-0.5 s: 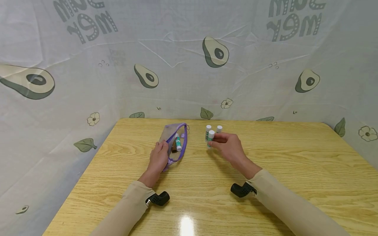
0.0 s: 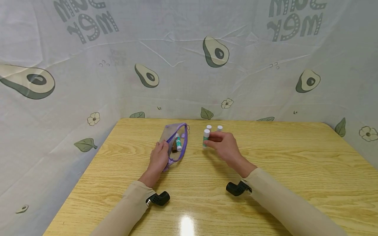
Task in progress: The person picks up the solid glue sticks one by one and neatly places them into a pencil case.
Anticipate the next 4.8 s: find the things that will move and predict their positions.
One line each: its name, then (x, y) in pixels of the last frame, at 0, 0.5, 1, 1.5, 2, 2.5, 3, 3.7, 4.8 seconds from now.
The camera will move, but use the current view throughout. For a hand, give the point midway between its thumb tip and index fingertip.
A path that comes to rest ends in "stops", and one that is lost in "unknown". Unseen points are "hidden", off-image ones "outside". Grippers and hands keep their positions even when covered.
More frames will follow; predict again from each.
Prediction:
green glue stick with white cap: (206, 138) (202, 138) (198, 137) (195, 136) (194, 134) (191, 134) (189, 133) (186, 135) (184, 140)
right hand: (209, 138) (205, 138) (201, 137) (198, 136) (197, 133) (194, 134) (192, 133) (188, 135) (186, 140)

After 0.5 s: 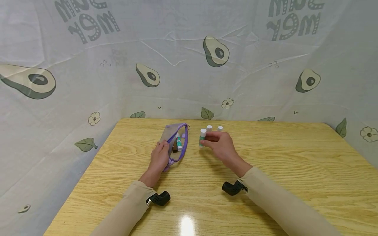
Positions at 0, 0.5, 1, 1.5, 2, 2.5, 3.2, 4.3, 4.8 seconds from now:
green glue stick with white cap: (203, 138) (198, 137) (196, 136) (194, 134) (192, 134) (189, 133) (186, 135) (184, 140) (183, 143)
right hand: (205, 138) (201, 137) (199, 136) (197, 134) (195, 134) (193, 133) (189, 135) (187, 140) (187, 143)

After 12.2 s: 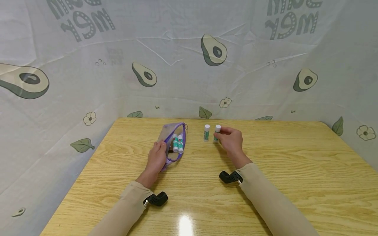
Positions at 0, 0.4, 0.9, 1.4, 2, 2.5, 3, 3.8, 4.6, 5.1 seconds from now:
green glue stick with white cap: (217, 133) (217, 133) (217, 129) (218, 125) (217, 118) (216, 110) (214, 109) (206, 113) (188, 123) (183, 122)
right hand: (220, 131) (220, 131) (221, 127) (221, 122) (220, 115) (220, 108) (218, 106) (209, 110) (191, 120) (185, 120)

